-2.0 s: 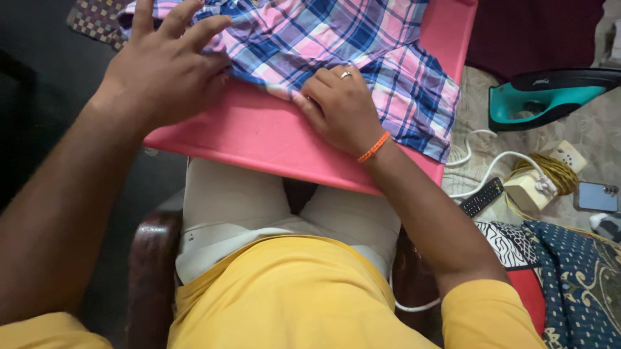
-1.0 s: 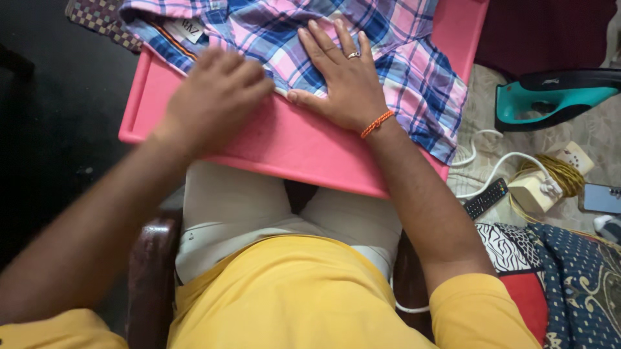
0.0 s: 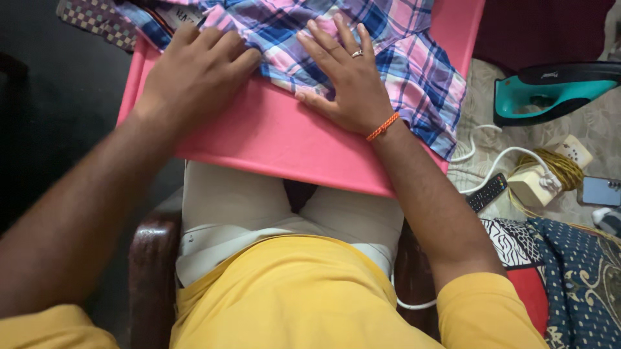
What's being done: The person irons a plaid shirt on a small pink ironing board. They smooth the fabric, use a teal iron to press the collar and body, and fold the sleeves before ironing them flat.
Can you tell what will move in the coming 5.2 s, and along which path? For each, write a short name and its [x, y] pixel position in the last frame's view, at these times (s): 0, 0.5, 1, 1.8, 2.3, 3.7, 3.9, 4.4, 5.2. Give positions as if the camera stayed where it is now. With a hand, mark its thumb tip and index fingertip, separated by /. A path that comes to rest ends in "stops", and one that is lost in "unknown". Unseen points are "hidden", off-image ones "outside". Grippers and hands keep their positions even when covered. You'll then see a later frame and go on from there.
pink and blue plaid shirt: [291, 34] [306, 26] [306, 32] [308, 39] [312, 13] [275, 15] [273, 20] [267, 21] [281, 30]
teal and black iron: [553, 93] [553, 93] [553, 93] [553, 93] [553, 93] [344, 73] [339, 77] [299, 79] [342, 92]
left hand: [240, 70]/[244, 60] [234, 47]/[228, 47] [223, 75]/[244, 72] [280, 142]/[258, 83] [288, 159]/[275, 90] [216, 76]/[189, 44] [204, 64]/[189, 56] [191, 52]/[182, 52] [182, 42]/[174, 55]
right hand: [297, 98]/[301, 34] [305, 96]/[294, 69] [304, 123]/[290, 93] [329, 159]/[326, 87] [565, 112]/[584, 118] [323, 72]/[340, 41] [317, 82]/[334, 49] [270, 84]/[296, 52] [315, 97]/[339, 65]

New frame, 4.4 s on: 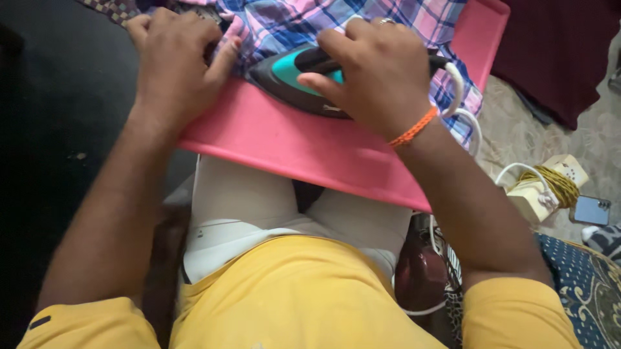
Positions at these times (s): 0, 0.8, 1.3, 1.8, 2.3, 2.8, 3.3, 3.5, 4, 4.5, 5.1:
pink and blue plaid shirt: [301, 21] [313, 31] [301, 23] [315, 34] [346, 6] [343, 16] [344, 32] stops
teal and black iron: [328, 80] [370, 96] [319, 85] [377, 100] [315, 84] [354, 99] [414, 116] [418, 119] [423, 123] [420, 128] [412, 124]
left hand: [225, 48]/[215, 48] [217, 38]/[207, 49] [213, 35]/[208, 45] [216, 37]/[208, 47] [222, 43]/[208, 51] [220, 50]/[207, 57] [278, 55]/[275, 39] [320, 91]/[317, 37] [307, 96]/[314, 42] [319, 143]/[334, 79] [318, 125]/[325, 62]
right hand: [304, 84]/[333, 54] [348, 99]/[374, 69] [294, 84]/[327, 58] [354, 103]/[380, 73] [297, 90]/[326, 59] [339, 107]/[364, 80] [402, 119]/[431, 100] [403, 121]/[431, 99] [403, 129]/[427, 102] [410, 129]/[436, 110] [401, 127]/[429, 106]

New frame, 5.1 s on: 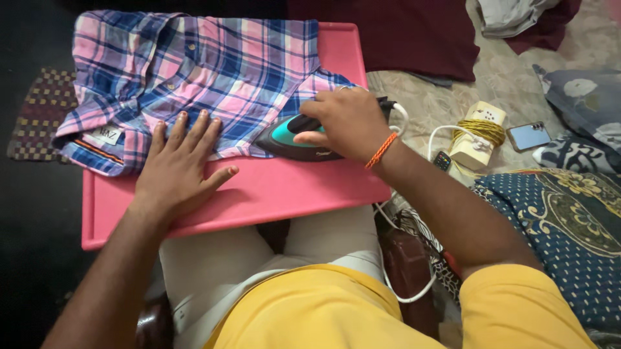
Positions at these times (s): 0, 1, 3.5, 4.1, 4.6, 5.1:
teal and black iron: [315, 133] [274, 115] [254, 64] [232, 85] [240, 78] [242, 77]
left hand: [233, 171]/[214, 119] [227, 169]/[194, 112] unknown
right hand: [297, 142]/[311, 115] [247, 113]/[269, 90] [223, 51]/[251, 35] [206, 84]/[221, 55] [214, 73]/[230, 47] [213, 74]/[231, 47]

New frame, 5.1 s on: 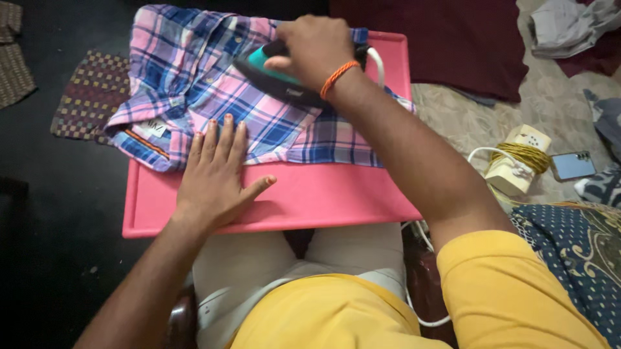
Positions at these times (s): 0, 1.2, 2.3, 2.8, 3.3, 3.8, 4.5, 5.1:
teal and black iron: [293, 74] [289, 85] [362, 118] [352, 100] [371, 112] [358, 105] [352, 135] [404, 133]
left hand: [271, 180]/[236, 123] [269, 202]/[241, 152] [268, 127]/[252, 93] [272, 129]/[254, 84] [274, 131]/[254, 84] [273, 131]/[252, 83] [273, 129]/[251, 78] [271, 130]/[247, 80]
right hand: [266, 69]/[286, 45] [262, 86]/[280, 61] [336, 112]/[357, 96] [325, 94]/[351, 79] [359, 95]/[377, 87] [345, 85]/[363, 77] [333, 144]/[343, 121] [398, 132]/[404, 102]

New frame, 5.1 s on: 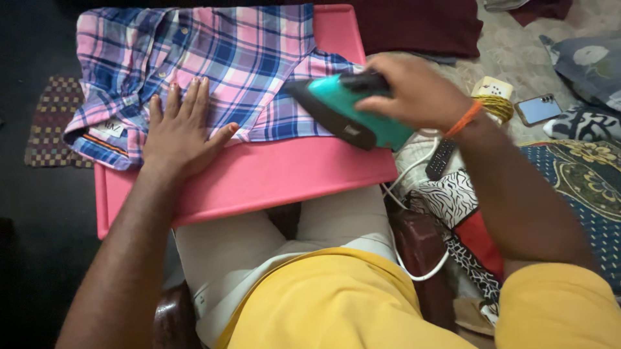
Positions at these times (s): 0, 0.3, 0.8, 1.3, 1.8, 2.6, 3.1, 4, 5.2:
pink and blue plaid shirt: [218, 78] [218, 78] [218, 78] [218, 78] [218, 78] [222, 76] [228, 72] [215, 92] [183, 101]
teal and black iron: [357, 109] [438, 63] [440, 57] [443, 60] stops
right hand: [360, 108]/[362, 76] [443, 58]/[467, 45] [432, 76]/[456, 73] [434, 81]/[446, 81] [438, 74]/[471, 59] [355, 132]/[356, 112] [351, 133]/[350, 110] [318, 149]/[311, 131] [296, 145]/[295, 100]

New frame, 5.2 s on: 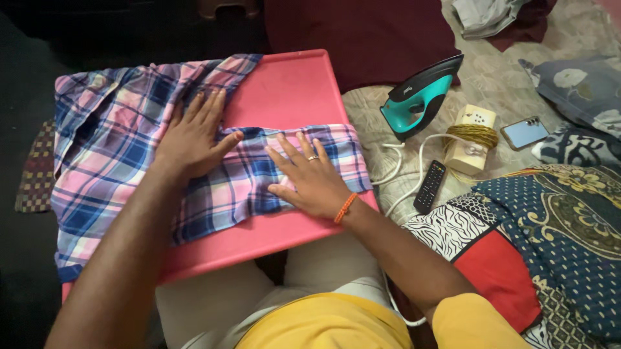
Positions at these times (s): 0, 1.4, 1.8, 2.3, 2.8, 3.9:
pink and blue plaid shirt: [160, 155] [165, 180] [153, 166] [158, 157] [169, 157] [160, 153]
left hand: [239, 137]/[218, 92] [76, 131]/[55, 131] [34, 138]/outside [202, 225]/[186, 195] [152, 239]/[167, 214] [228, 210]/[216, 162]
right hand: [272, 191]/[269, 147] [200, 70]/[190, 52] [191, 82]/[186, 57] [282, 211]/[274, 167] [285, 214]/[278, 168] [273, 192]/[269, 145]

